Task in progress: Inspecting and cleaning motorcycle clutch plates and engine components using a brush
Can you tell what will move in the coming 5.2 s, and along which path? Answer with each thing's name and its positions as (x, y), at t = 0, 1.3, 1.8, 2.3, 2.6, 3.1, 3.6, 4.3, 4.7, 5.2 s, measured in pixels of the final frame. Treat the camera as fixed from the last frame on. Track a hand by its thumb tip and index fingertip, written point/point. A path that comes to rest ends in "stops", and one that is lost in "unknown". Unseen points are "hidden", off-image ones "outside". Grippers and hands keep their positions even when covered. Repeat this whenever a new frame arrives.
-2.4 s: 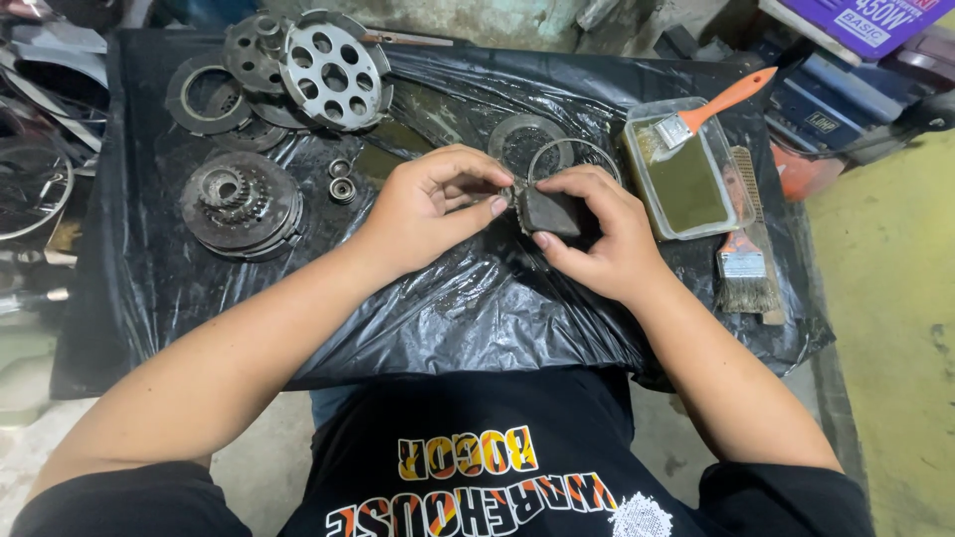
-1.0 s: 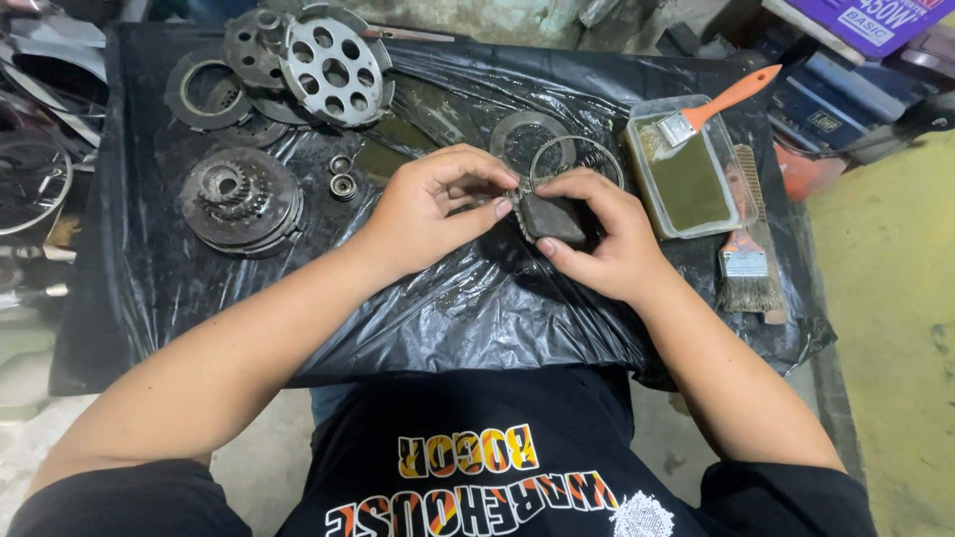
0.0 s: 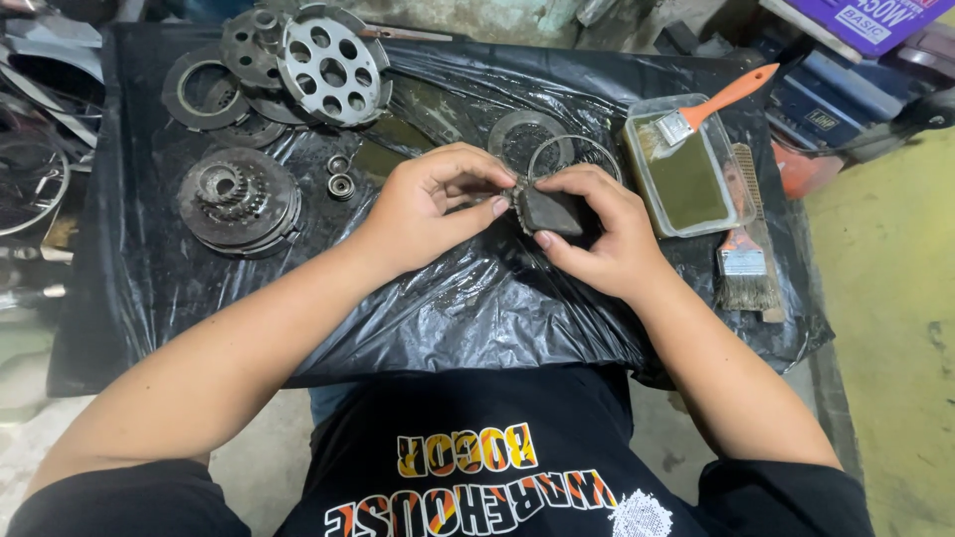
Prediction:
dark block scrub brush: (552, 210) (545, 219) (544, 220) (544, 215) (547, 209) (546, 208) (542, 212) (536, 214) stops
right hand: (537, 232)/(542, 188) (532, 240)/(535, 197) (530, 241)/(533, 197) (528, 237)/(534, 195) (530, 228)/(536, 188) (529, 223)/(537, 184) (524, 231)/(532, 181) (519, 232)/(522, 179) stops

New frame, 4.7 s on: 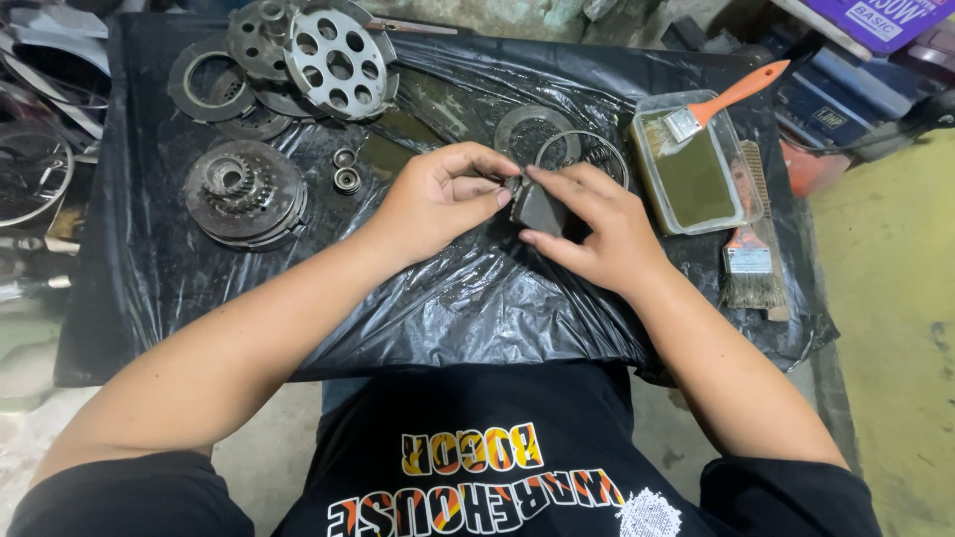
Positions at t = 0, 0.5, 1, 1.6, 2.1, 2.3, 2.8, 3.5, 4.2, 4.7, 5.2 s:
dark block scrub brush: (542, 209) (539, 212) (540, 209) (541, 210) (543, 208) (544, 206) (539, 211) (541, 212) (533, 222) stops
left hand: (508, 195)/(514, 165) (505, 193)/(510, 164) (502, 190)/(507, 160) (503, 193)/(510, 163) (502, 193)/(510, 164) (504, 189)/(508, 162) (500, 188)/(504, 170) (499, 192)/(504, 178) stops
right hand: (525, 232)/(532, 172) (519, 232)/(527, 172) (523, 231)/(531, 169) (524, 230)/(532, 170) (526, 227)/(534, 166) (525, 224)/(536, 163) (523, 230)/(531, 170) (523, 233)/(530, 171) (513, 243)/(520, 185) (512, 248)/(518, 192) (511, 251)/(516, 195)

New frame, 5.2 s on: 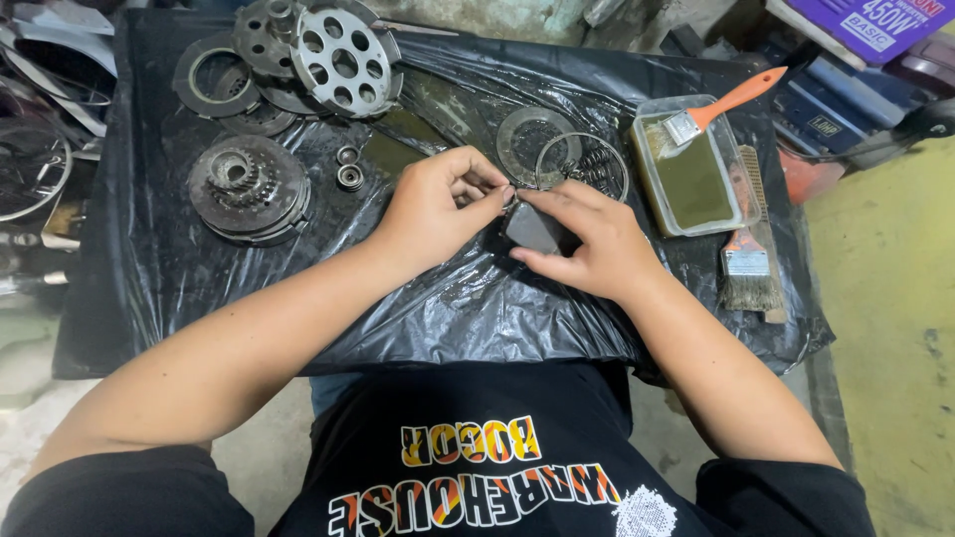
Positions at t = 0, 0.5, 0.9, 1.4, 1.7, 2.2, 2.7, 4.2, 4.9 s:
dark block scrub brush: (533, 228) (537, 223) (536, 225) (543, 216) (540, 220) (543, 214) (542, 214) (549, 212) (532, 229)
right hand: (513, 250)/(518, 194) (518, 244)/(529, 194) (514, 250)/(531, 201) (517, 238)/(546, 197) (516, 242)/(544, 200) (518, 235)/(543, 193) (516, 238)/(543, 194) (520, 234)/(553, 186) (510, 250)/(533, 205)

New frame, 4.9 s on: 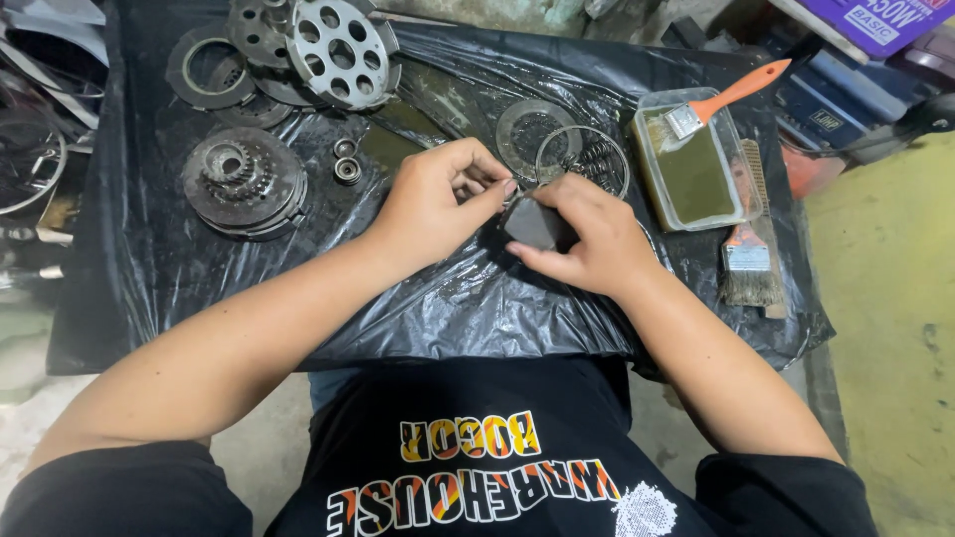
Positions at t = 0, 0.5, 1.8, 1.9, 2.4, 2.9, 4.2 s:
dark block scrub brush: (533, 224) (543, 210) (542, 210) (536, 221) (543, 208) (539, 218) (548, 205)
right hand: (510, 245)/(534, 200) (520, 233)/(544, 184) (517, 234)/(547, 188) (514, 242)/(537, 196) (521, 233)/(550, 187) (514, 239)/(539, 193) (522, 226)/(552, 180)

